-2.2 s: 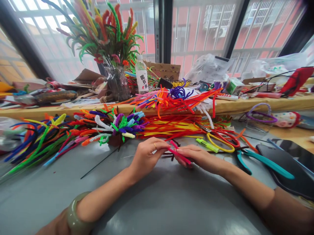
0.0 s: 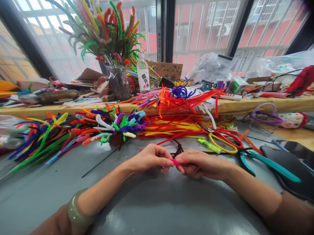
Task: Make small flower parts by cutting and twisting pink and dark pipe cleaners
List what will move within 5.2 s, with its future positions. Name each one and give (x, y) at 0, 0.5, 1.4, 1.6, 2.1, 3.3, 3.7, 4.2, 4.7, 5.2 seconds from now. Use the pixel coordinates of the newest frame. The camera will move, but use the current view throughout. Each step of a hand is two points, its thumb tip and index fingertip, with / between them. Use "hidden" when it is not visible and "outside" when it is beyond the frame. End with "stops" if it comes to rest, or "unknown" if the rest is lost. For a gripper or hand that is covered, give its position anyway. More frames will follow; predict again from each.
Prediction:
pink pipe cleaners: (176, 163) (176, 142) (176, 142) (176, 143) (175, 139) (175, 143) (175, 143) (178, 146) (184, 148) (183, 152)
left hand: (175, 164)/(172, 165) (171, 150)/(167, 151) (169, 146)/(166, 149) (170, 148)/(167, 150) (169, 144)/(165, 148) (170, 147)/(169, 151) (168, 145)/(166, 151) (171, 150)/(167, 156) (177, 160)/(172, 164) (175, 157)/(181, 166)
right hand: (176, 159)/(184, 172) (186, 141)/(179, 135) (186, 137)/(184, 138) (185, 137)/(183, 138) (186, 137)/(181, 133) (183, 138)/(180, 139) (183, 139)/(185, 145) (187, 139)/(190, 144) (194, 136)/(196, 142) (194, 139)/(195, 144)

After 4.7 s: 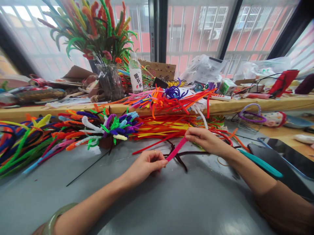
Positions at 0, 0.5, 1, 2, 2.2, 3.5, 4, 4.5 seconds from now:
left hand: (169, 162)/(164, 166) (167, 159)/(174, 168) (170, 161)/(167, 170) (168, 158)/(169, 167) (169, 159)/(169, 168) (172, 164)/(170, 177) stops
right hand: (186, 137)/(188, 142) (187, 140)/(187, 145) (186, 135)/(189, 143) (183, 132)/(178, 130) (181, 134)/(176, 133) (184, 130)/(184, 130) (192, 124)/(186, 126) (193, 128)/(190, 126)

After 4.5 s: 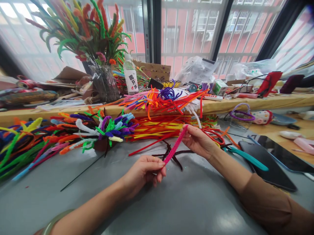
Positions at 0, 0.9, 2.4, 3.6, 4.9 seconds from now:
pink pipe cleaners: (175, 147) (171, 150) (154, 169) (158, 154) (157, 153)
left hand: (166, 163)/(166, 175) (165, 166)/(161, 181) (155, 149)/(159, 147) (157, 150)/(164, 150) (157, 151)/(164, 150)
right hand: (187, 127)/(184, 126) (175, 132)/(181, 138) (163, 170)/(153, 167) (159, 164)/(164, 169) (158, 164)/(163, 168)

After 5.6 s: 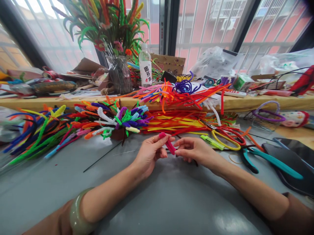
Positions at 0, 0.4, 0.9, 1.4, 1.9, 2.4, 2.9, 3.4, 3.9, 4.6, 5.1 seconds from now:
pink pipe cleaners: (169, 144) (169, 144) (170, 143) (174, 149) (172, 146) (169, 140) (169, 137) (169, 137) (169, 135) (182, 141) (179, 144)
left hand: (170, 137)/(172, 138) (169, 136)/(171, 137) (169, 137)/(171, 137) (176, 149)/(181, 142) (174, 142)/(171, 144) (172, 143)/(170, 143) (168, 139)/(165, 140) (169, 140)/(165, 140) (168, 137)/(164, 138) (178, 151)/(180, 152) (181, 147)/(180, 154)
right hand: (174, 152)/(172, 149) (173, 150)/(176, 159) (171, 151)/(174, 159) (175, 154)/(180, 162) (186, 137)/(188, 144) (180, 143)/(183, 145) (182, 144)/(183, 146) (180, 144)/(182, 147) (179, 144)/(182, 146) (182, 137)/(181, 143) (181, 138)/(182, 141)

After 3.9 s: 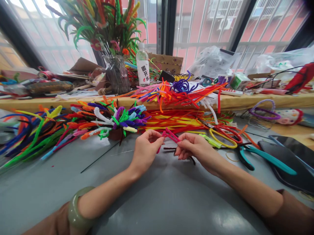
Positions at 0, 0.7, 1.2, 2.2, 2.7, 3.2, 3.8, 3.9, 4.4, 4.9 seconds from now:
pink pipe cleaners: (167, 134) (180, 140) (176, 143) (173, 143) (173, 144) (176, 152) (180, 145) (178, 145) (175, 141) (175, 143)
left hand: (165, 136)/(162, 138) (176, 150)/(178, 151) (178, 146)/(178, 153) (172, 145)/(177, 148) (171, 146)/(177, 152) (175, 153)/(180, 160) (176, 152)/(179, 157) (174, 154)/(176, 157) (173, 146)/(177, 151) (176, 146)/(177, 145)
right hand: (176, 143)/(179, 145) (179, 135)/(179, 142) (178, 137)/(179, 140) (178, 140)/(178, 144) (180, 147)/(174, 141) (180, 153)/(179, 153) (179, 149)/(184, 153) (177, 148)/(184, 153) (182, 144)/(175, 139) (182, 142)/(177, 143)

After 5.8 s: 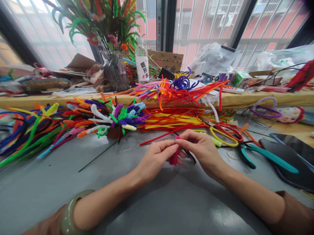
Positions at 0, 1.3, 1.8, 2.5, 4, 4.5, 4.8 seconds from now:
pink pipe cleaners: (175, 151) (180, 142) (177, 139) (176, 143) (171, 136) (170, 134) (170, 131)
left hand: (182, 147)/(187, 155) (181, 147)/(184, 155) (180, 146)/(181, 155) (175, 141)/(174, 138) (176, 141)/(177, 145) (173, 138)/(177, 138) (175, 140)/(180, 141)
right hand: (177, 140)/(180, 143) (183, 133)/(182, 136) (179, 136)/(176, 139) (175, 142)/(174, 148) (172, 145)/(173, 157) (174, 141)/(170, 148) (176, 140)/(172, 148)

